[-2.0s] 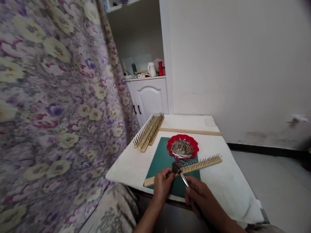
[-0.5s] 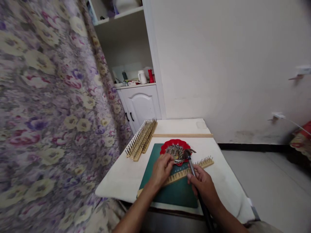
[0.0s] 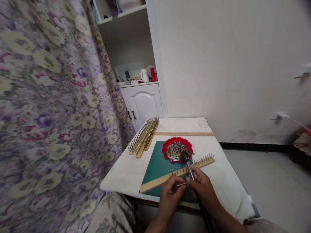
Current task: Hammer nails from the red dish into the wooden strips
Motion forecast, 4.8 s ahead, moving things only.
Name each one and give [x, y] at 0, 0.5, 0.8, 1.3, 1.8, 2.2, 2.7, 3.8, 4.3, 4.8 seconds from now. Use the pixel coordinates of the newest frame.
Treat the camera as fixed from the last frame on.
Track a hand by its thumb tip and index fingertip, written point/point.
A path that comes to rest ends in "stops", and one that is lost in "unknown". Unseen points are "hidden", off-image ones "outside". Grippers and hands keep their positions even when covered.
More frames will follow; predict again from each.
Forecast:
claw hammer with black grip: [192, 175] [190, 177] [190, 176] [188, 178] [187, 178] [179, 183] stops
steel nail: [182, 184] [181, 183] [160, 176] [165, 176] stops
left hand: [186, 186]/[185, 187] [181, 184]/[181, 184] [161, 173]/[162, 174] [164, 174]/[166, 177] [165, 174]/[167, 177] [166, 175]/[167, 178] [166, 176]/[166, 180] [166, 175]/[168, 177] [166, 175]/[168, 177] [166, 176]/[167, 179]
right hand: [186, 176]/[186, 170] [184, 178]/[183, 171] [185, 176]/[185, 169] [183, 178]/[182, 172] [182, 180]/[181, 173] [177, 185]/[174, 181] [173, 186]/[170, 182] stops

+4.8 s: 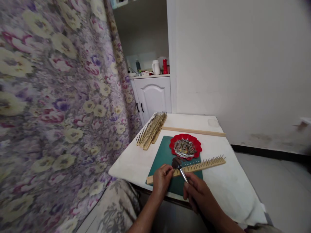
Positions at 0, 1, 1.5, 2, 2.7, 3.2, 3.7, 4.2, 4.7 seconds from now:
claw hammer with black grip: [186, 179] [187, 179] [189, 177] [202, 170] [206, 165] [206, 166] [205, 169] [204, 171] [202, 171]
steel nail: hidden hidden hidden hidden hidden hidden [163, 154] [173, 170] [173, 171]
left hand: [173, 170]/[174, 173] [173, 170]/[175, 173] [173, 170]/[175, 172] [168, 167]/[171, 166] [181, 148]/[183, 149] [178, 140]/[178, 141] [164, 152]/[164, 152] [172, 171]/[172, 173] [173, 172]/[174, 174]
right hand: [184, 182]/[179, 177] [185, 181]/[181, 176] [186, 179]/[183, 175] [199, 169]/[196, 166] [203, 164]/[201, 163] [203, 165]/[200, 163] [203, 168]/[200, 165] [200, 170]/[197, 167] [198, 171]/[195, 168]

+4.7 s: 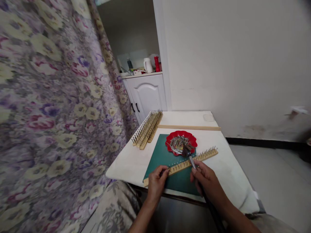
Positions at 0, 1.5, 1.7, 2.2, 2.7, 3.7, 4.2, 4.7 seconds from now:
claw hammer with black grip: [195, 167] [180, 182] [180, 183] [182, 178] [193, 167] [199, 161] [198, 163] [207, 155]
left hand: [168, 170]/[169, 172] [169, 172]/[171, 175] [169, 172]/[171, 176] [169, 172]/[172, 174] [167, 174]/[168, 172] [166, 175]/[168, 169] [166, 173]/[168, 168] [165, 172]/[165, 166]
right hand: [191, 167]/[189, 164] [179, 185]/[175, 182] [179, 186]/[175, 183] [181, 181]/[177, 178] [192, 169]/[189, 165] [197, 162]/[195, 160] [197, 163]/[193, 160] [206, 156]/[201, 152]

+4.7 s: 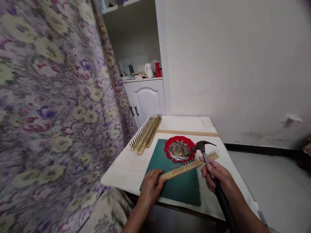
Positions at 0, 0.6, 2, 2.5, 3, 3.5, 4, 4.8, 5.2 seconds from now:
claw hammer with black grip: [207, 163] [206, 157] [199, 169] [197, 173] [197, 175] [191, 178] [195, 177] [192, 178] [192, 178]
steel nail: hidden hidden [183, 165] [186, 175] [185, 180] [184, 183] [177, 184] [170, 170] [169, 169]
left hand: [164, 179]/[164, 173] [174, 147]/[176, 147] [180, 165]/[179, 167] [185, 178]/[185, 175] [181, 181]/[182, 184] [181, 185]/[187, 189] [175, 185]/[178, 187] [168, 170]/[170, 173] [168, 170]/[170, 172]
right hand: [207, 164]/[202, 160] [209, 160]/[203, 154] [191, 167]/[192, 159] [192, 173]/[191, 164] [190, 175]/[191, 166] [187, 180]/[185, 171] [189, 178]/[188, 169] [187, 179]/[185, 170] [186, 180]/[185, 171]

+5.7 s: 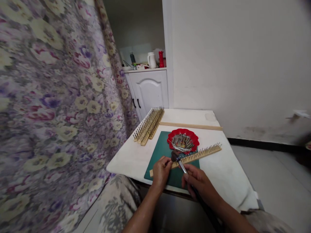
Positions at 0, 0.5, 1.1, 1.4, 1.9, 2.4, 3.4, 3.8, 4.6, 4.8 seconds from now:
claw hammer with black grip: [185, 172] [182, 170] [182, 170] [190, 166] [203, 156] [205, 155] [202, 162] [202, 163] [198, 165] [197, 165]
steel nail: hidden hidden hidden hidden hidden hidden [192, 165] [193, 166] [172, 164] [172, 164]
left hand: [171, 162]/[173, 164] [172, 162]/[173, 166] [172, 162]/[173, 166] [172, 163]/[174, 163] [172, 146]/[174, 146] [179, 144]/[180, 145] [188, 167]/[189, 170] [192, 165]/[190, 164] [171, 165]/[172, 167] [172, 163]/[173, 166]
right hand: [183, 173]/[179, 169] [180, 172]/[176, 167] [180, 172]/[176, 168] [188, 167]/[185, 162] [202, 155]/[199, 154] [203, 154]/[199, 151] [195, 161]/[196, 155] [196, 162]/[196, 156] [193, 164]/[192, 158] [192, 165]/[191, 159]

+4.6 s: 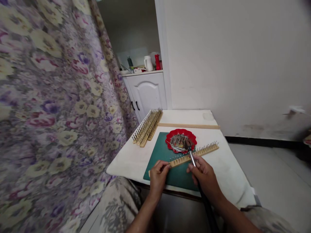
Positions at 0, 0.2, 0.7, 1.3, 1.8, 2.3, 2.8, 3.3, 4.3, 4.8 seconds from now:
claw hammer with black grip: [194, 164] [194, 164] [192, 165] [187, 170] [181, 174] [181, 174] [183, 172] [180, 174] [195, 160] [196, 158]
left hand: [169, 165]/[170, 167] [170, 163]/[171, 166] [170, 163]/[171, 166] [170, 163]/[172, 165] [170, 165]/[171, 168] [169, 165]/[171, 169] [170, 165]/[172, 168] [169, 165]/[171, 169] [165, 159]/[168, 161] unknown
right hand: [189, 163]/[188, 157] [188, 164]/[188, 158] [187, 165]/[187, 158] [184, 172]/[181, 167] [178, 176]/[175, 171] [177, 178]/[175, 172] [180, 175]/[177, 169] [177, 177]/[175, 172] [192, 160]/[190, 156] [192, 157]/[191, 155]

